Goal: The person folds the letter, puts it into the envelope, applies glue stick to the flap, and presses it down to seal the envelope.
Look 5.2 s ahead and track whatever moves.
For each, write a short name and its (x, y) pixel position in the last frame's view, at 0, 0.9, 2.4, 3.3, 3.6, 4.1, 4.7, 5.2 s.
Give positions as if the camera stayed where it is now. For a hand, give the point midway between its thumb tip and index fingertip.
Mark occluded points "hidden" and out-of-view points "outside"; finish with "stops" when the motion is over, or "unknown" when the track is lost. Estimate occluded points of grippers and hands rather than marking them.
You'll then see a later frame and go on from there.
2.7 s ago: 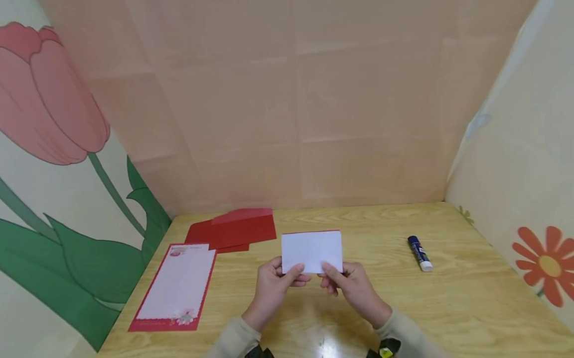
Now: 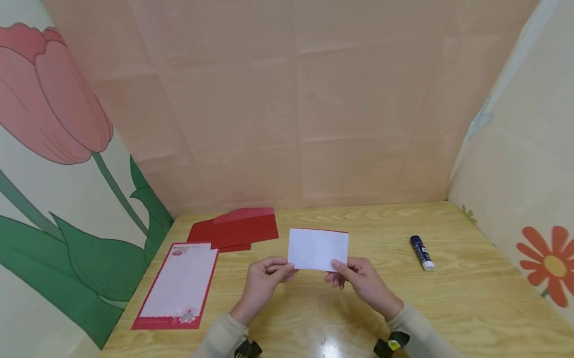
folded white letter with red edge: (318, 250) (318, 260) (325, 272) (323, 275) (323, 276) (324, 274) (329, 260) (334, 244)
red envelope: (245, 229) (245, 229) (245, 229) (242, 228) (242, 229) (242, 227) (254, 223) (287, 253)
left hand: (304, 265) (306, 271) (229, 240) (232, 241) (232, 243) (228, 239) (236, 230) (266, 251)
right hand: (341, 269) (347, 265) (353, 269) (351, 272) (350, 273) (352, 271) (360, 264) (362, 251)

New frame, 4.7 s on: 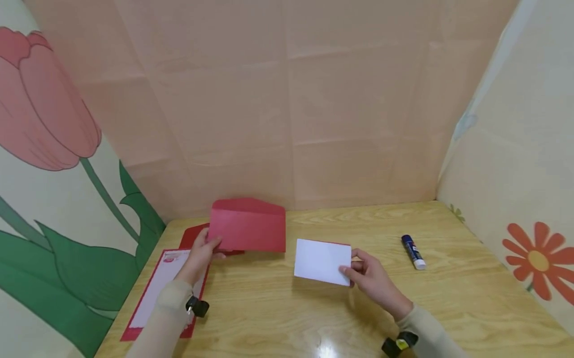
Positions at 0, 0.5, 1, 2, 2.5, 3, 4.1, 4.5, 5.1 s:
folded white letter with red edge: (323, 262) (328, 245) (329, 238) (323, 247) (320, 253) (318, 249) (313, 253) stops
red envelope: (248, 227) (281, 255) (295, 266) (304, 275) (306, 274) (306, 274) (306, 272) (308, 269) (311, 269)
left hand: (230, 234) (260, 254) (275, 266) (286, 277) (285, 277) (286, 275) stops
right hand: (353, 264) (355, 252) (356, 244) (352, 247) (353, 254) (348, 250) (343, 252) stops

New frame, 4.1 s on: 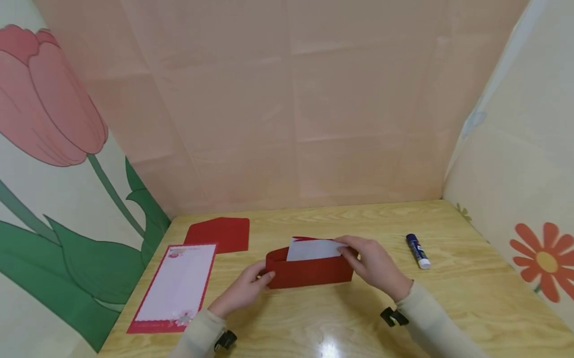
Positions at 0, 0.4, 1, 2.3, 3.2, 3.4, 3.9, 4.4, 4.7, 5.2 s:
red envelope: (309, 270) (311, 265) (315, 265) (315, 262) (308, 264) (311, 266) (314, 266) (315, 268) (314, 277) (315, 281)
left hand: (289, 270) (290, 269) (292, 270) (296, 270) (289, 271) (289, 273) (291, 272) (287, 273) (287, 278) (295, 290)
right hand: (346, 250) (345, 249) (345, 250) (330, 265) (340, 254) (346, 256) (360, 245) (358, 258) (357, 268) (357, 274)

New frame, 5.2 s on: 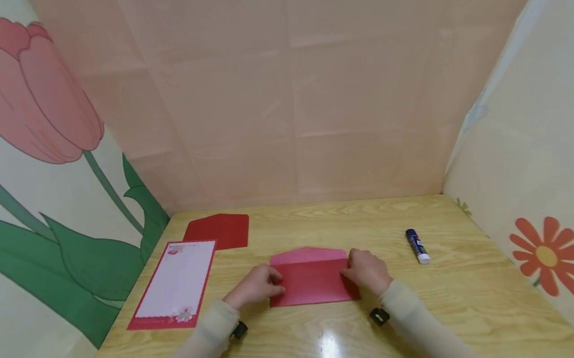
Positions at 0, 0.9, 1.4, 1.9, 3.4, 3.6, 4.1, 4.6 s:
blue and white glue stick: (417, 247) (416, 243) (413, 243) (361, 242) (313, 288) (314, 288) (314, 289) (304, 301)
dark blue glue stick cap: (410, 233) (410, 233) (407, 233) (354, 228) (320, 271) (320, 269) (323, 269) (375, 220)
left hand: (294, 286) (295, 295) (297, 301) (315, 277) (331, 285) (332, 284) (331, 291) (321, 301)
right hand: (356, 269) (430, 245) (425, 255) (371, 250) (324, 275) (326, 277) (327, 275) (376, 227)

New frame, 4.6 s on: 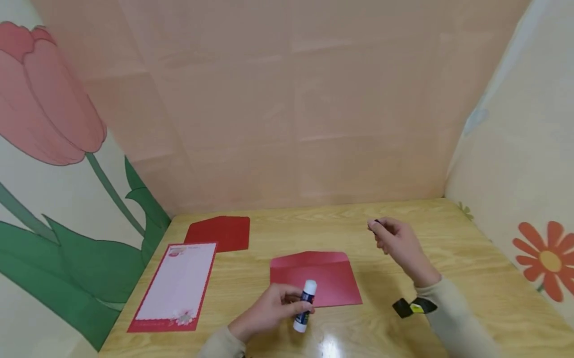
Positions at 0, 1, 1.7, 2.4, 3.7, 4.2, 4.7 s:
red envelope: (315, 277) (315, 277) (315, 277) (315, 277) (318, 284) (319, 286) (330, 278)
blue and white glue stick: (305, 305) (306, 293) (308, 273) (319, 273) (300, 249) (290, 255) (286, 259)
dark blue glue stick cap: (377, 224) (401, 257) stops
left hand: (322, 306) (323, 290) (319, 266) (323, 273) (311, 302) stops
right hand: (378, 231) (409, 260) (341, 272) (326, 275) (307, 247) (298, 254) (294, 261)

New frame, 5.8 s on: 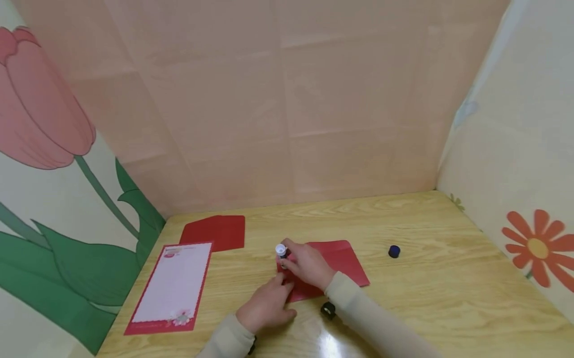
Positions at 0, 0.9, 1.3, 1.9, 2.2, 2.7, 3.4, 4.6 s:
blue and white glue stick: (283, 257) (322, 249) (309, 252) (336, 247) (347, 243) (350, 242) (340, 245) (287, 243)
right hand: (292, 257) (330, 249) (318, 254) (343, 246) (354, 242) (358, 239) (349, 243) (294, 244)

